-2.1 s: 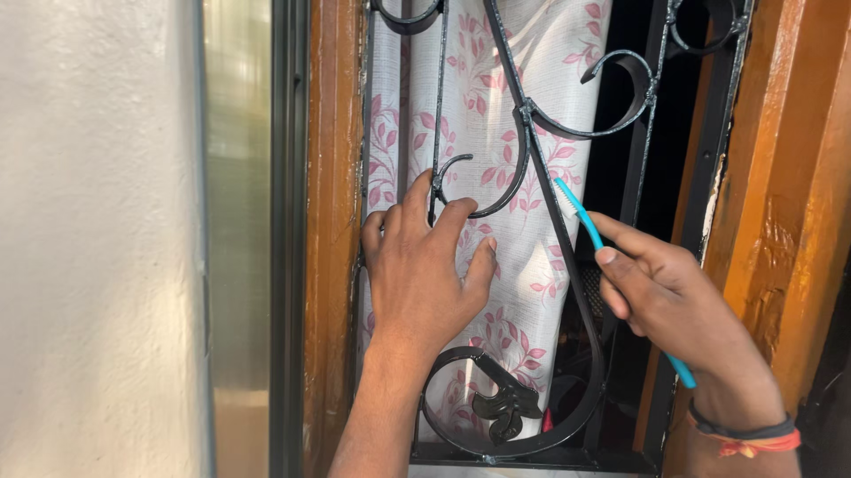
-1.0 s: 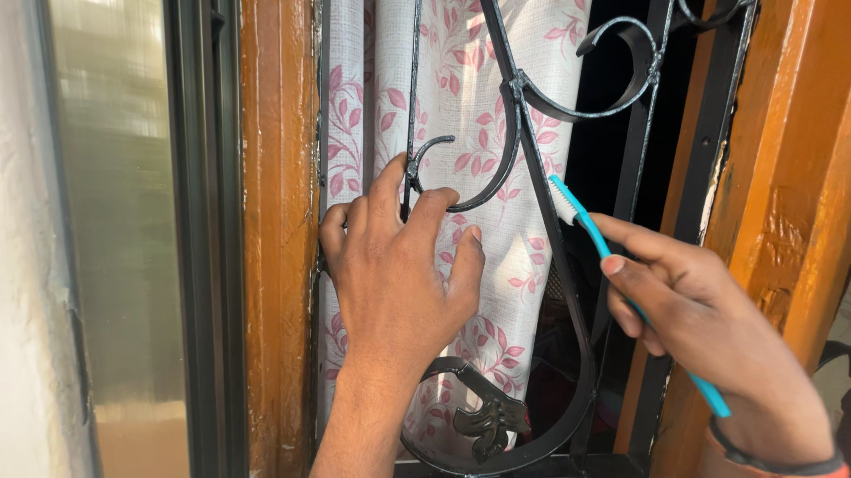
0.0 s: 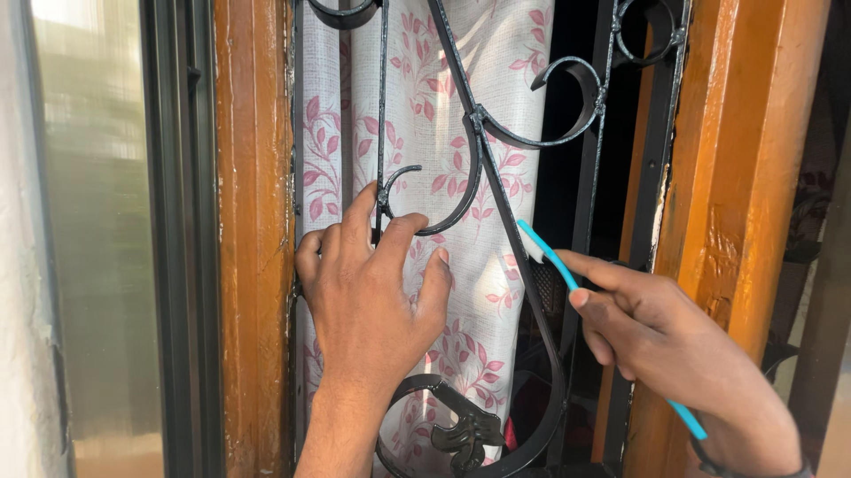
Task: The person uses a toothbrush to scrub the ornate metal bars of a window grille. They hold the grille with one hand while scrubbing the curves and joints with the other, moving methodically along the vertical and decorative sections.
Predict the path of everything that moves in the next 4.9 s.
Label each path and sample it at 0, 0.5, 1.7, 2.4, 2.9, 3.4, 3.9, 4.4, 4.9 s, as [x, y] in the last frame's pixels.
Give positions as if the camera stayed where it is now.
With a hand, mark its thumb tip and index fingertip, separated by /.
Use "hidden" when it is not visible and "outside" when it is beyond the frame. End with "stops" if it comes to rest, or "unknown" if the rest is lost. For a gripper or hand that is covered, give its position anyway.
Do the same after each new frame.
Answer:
turquoise toothbrush: [604, 327] [555, 296] [573, 249] [604, 252] [581, 226] [573, 203] [570, 198] [569, 193] [577, 197]
right hand: [575, 289]/[550, 258] [540, 270]/[524, 226] [596, 256]/[534, 192] [592, 217]/[562, 209] [615, 210]/[571, 205] [626, 215]/[586, 198] [629, 220]/[585, 194] stops

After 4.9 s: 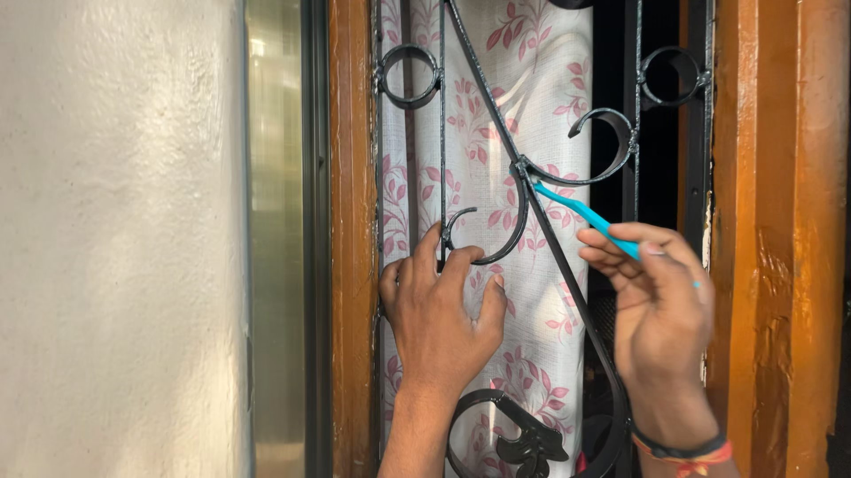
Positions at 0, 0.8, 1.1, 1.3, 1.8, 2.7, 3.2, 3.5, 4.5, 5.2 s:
turquoise toothbrush: [610, 232] [595, 236] [587, 231] [627, 238] [603, 235] [621, 237] [592, 127] [558, 97] [545, 63] [649, 244]
left hand: [494, 283]/[476, 253] [490, 284]/[473, 255] [491, 283]/[474, 254] [491, 284]/[474, 253] [494, 285]/[474, 256] [493, 288]/[473, 257] [507, 300]/[478, 259] [500, 299]/[472, 260] [487, 275]/[469, 267] [485, 277]/[471, 271]
right hand: [655, 245]/[617, 228] [621, 246]/[595, 237] [617, 246]/[593, 237] [657, 239]/[623, 245] [635, 241]/[604, 239] [638, 250]/[622, 228] [592, 114]/[588, 127] [545, 79]/[557, 93] [525, 33]/[559, 42] [697, 259]/[661, 245]

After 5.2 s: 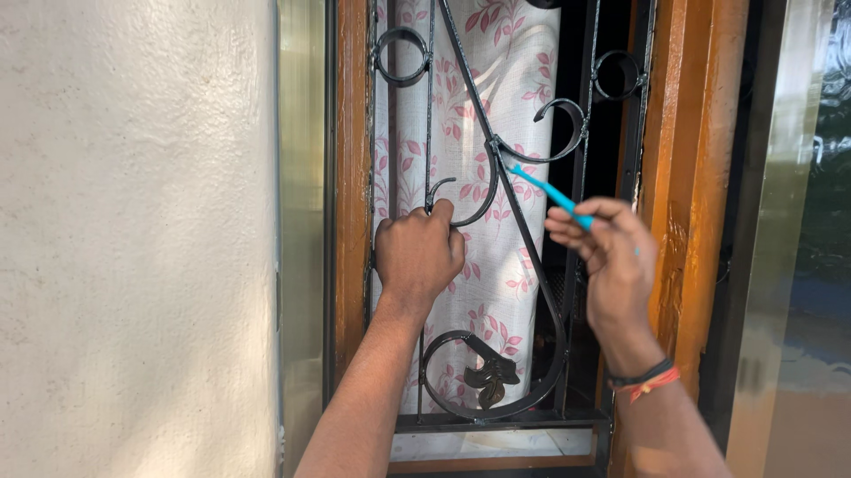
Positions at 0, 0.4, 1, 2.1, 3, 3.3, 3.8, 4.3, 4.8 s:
turquoise toothbrush: [569, 207] [545, 211] [540, 212] [514, 94] [509, 84] [510, 78] [520, 83] [601, 89] [534, 140]
right hand: [598, 218]/[577, 208] [571, 237]/[548, 225] [566, 242]/[547, 234] [510, 82]/[506, 87] [506, 62]/[503, 67] [504, 56]/[506, 59] [515, 69]/[521, 72] [600, 73]/[599, 76] [527, 144]/[529, 146]

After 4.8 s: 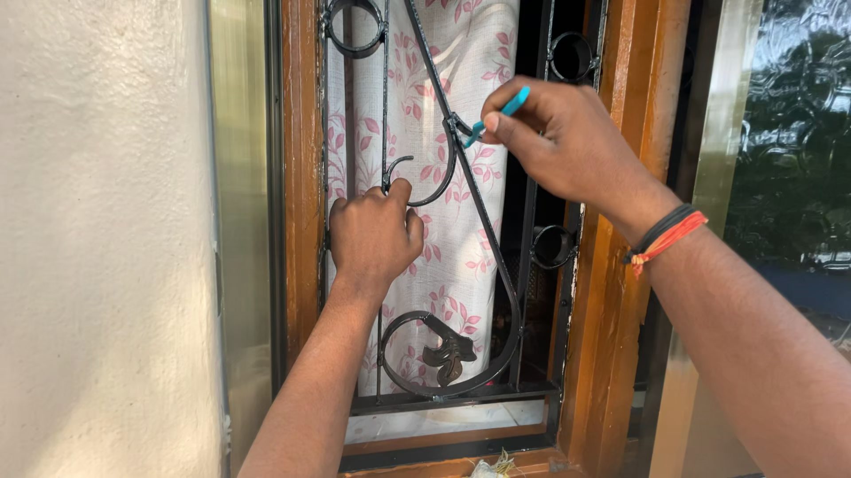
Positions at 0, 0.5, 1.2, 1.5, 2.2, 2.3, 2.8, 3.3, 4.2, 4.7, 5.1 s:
turquoise toothbrush: [493, 118] [563, 110] [580, 80] [598, 51] [580, 141] [560, 139] [573, 124] [565, 142] [559, 149] stops
right hand: [486, 122]/[489, 124] [571, 102]/[569, 103] [595, 36]/[593, 51] outside [595, 152]/[595, 154] [575, 164]/[573, 161] [617, 159]/[602, 130] [589, 188]/[575, 159] [584, 199]/[573, 157] [566, 217]/[566, 174] [568, 207]/[565, 163]

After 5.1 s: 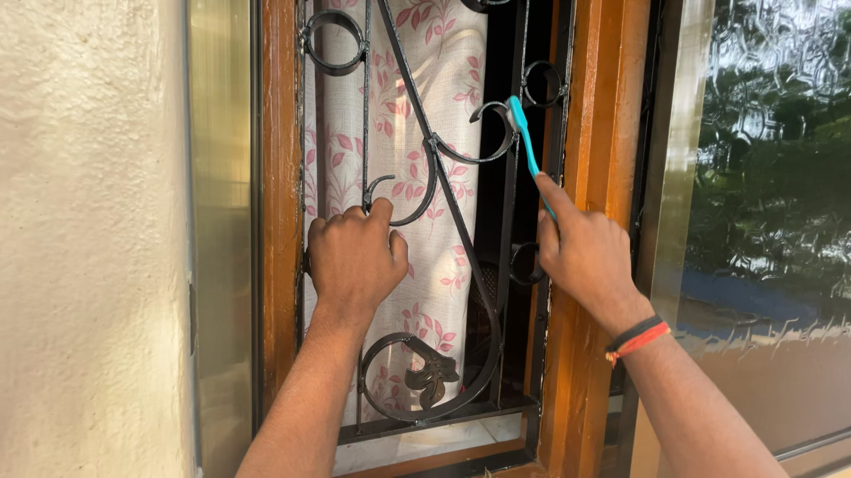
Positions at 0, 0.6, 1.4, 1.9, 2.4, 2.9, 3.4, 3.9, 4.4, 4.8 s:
turquoise toothbrush: [533, 166] [531, 158] [542, 237] [492, 228] [495, 221] [502, 217] [559, 182] [542, 90] [541, 86] [473, 91]
right hand: [546, 216]/[541, 174] [541, 204]/[538, 164] [549, 278]/[541, 245] [493, 256]/[472, 238] [500, 239]/[483, 220] [509, 236]/[489, 222] [578, 191]/[559, 192] [564, 21]/[560, 30] [558, 7]/[552, 25] [466, 48]/[465, 66]

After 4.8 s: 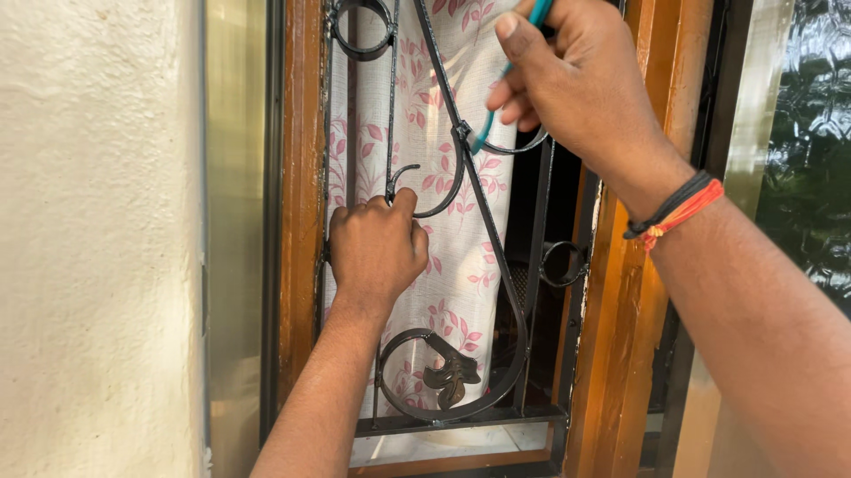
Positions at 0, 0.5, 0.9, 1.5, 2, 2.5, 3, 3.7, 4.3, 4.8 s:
turquoise toothbrush: [508, 73] [496, 76] [498, 129] [491, 132] [504, 151] [514, 152] [510, 173] [503, 176] [475, 206] [445, 224]
left hand: [413, 228]/[400, 216] [410, 227]/[397, 217] [409, 225]/[398, 214] [406, 228]/[397, 216] [409, 229]/[401, 217] [408, 227]/[399, 215] [409, 226]/[399, 214] [401, 227]/[394, 170] [386, 213]/[372, 197] [398, 218]/[375, 205]
right hand: [502, 23]/[500, 45] [501, 69]/[492, 94] [500, 116]/[500, 117] [510, 122]/[497, 126] [521, 122]/[504, 131] [531, 137]/[519, 145] [528, 164]/[516, 172] [518, 204]/[507, 188] [465, 225]/[470, 218] [425, 230]/[442, 227]

